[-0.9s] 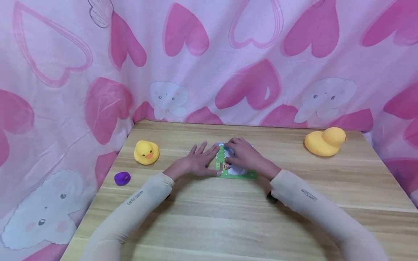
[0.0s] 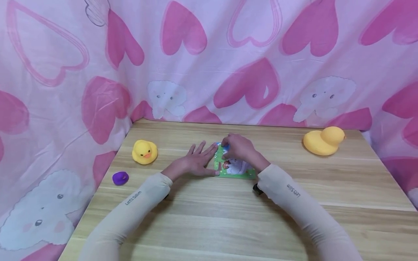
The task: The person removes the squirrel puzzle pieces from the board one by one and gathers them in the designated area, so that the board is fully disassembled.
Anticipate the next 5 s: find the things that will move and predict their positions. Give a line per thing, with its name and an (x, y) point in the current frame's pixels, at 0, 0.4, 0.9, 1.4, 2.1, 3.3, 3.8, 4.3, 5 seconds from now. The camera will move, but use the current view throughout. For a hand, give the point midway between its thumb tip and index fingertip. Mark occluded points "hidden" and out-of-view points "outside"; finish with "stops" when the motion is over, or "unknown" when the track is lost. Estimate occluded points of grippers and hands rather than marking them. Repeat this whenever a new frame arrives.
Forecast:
puzzle piece with green treetop: (225, 149) (224, 149) (225, 148) (225, 148) (236, 145) (261, 151) hidden hidden hidden
right hand: (223, 153) (223, 153) (223, 151) (224, 150) (238, 146) (262, 149) (242, 149) (235, 153) (234, 152)

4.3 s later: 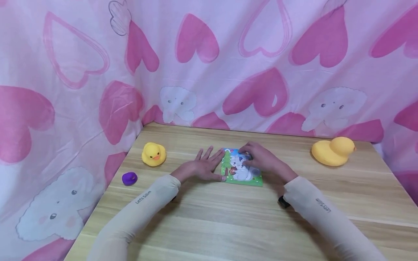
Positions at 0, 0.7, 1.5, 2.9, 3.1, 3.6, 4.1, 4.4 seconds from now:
puzzle piece with sky and squirrel ear: (241, 156) (241, 155) (241, 155) (276, 154) (281, 157) (282, 159) (281, 159) hidden
right hand: (242, 159) (241, 157) (241, 156) (278, 156) (284, 159) (286, 162) (283, 161) (274, 156)

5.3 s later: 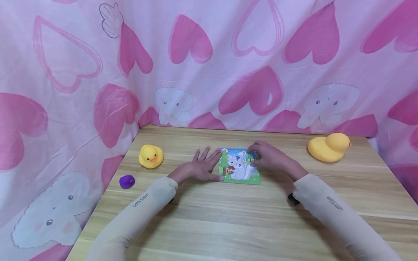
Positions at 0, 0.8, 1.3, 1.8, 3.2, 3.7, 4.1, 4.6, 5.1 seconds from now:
puzzle piece with flower and small trees: (250, 156) (250, 155) (249, 155) (249, 154) (291, 158) stops
right hand: (250, 160) (250, 158) (251, 157) (252, 155) (297, 159) (297, 160) (297, 160) (291, 156) (256, 156)

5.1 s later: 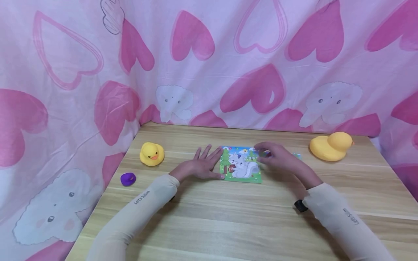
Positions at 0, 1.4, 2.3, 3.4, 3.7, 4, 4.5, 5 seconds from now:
puzzle piece with tree and squirrel cheek: (229, 164) (228, 163) (229, 160) (253, 162) (268, 166) (272, 168) (271, 169) hidden
right hand: (258, 155) (230, 163) (229, 163) (253, 164) (268, 168) (272, 171) (271, 171) (255, 165)

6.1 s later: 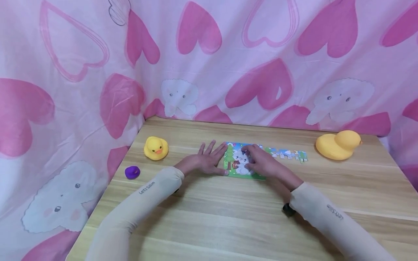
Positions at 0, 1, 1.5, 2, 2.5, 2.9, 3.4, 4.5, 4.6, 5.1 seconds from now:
puzzle piece with white squirrel body: (245, 160) (246, 160) (248, 157) (277, 160) (290, 168) (291, 171) stops
right hand: (244, 158) (245, 158) (251, 156) (279, 160) (292, 167) (292, 171) (287, 164) (256, 163) stops

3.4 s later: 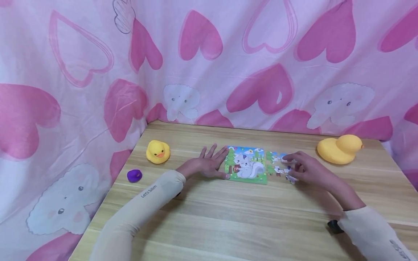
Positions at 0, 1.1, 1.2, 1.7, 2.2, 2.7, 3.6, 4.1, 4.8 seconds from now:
puzzle piece with squirrel tail: (258, 167) (258, 166) (258, 166) (258, 166) (258, 166) (258, 164) (273, 161) (299, 172) (308, 175)
right hand: (288, 168) (257, 166) (256, 166) (255, 167) (254, 167) (255, 166) (275, 163) (303, 173) (311, 178)

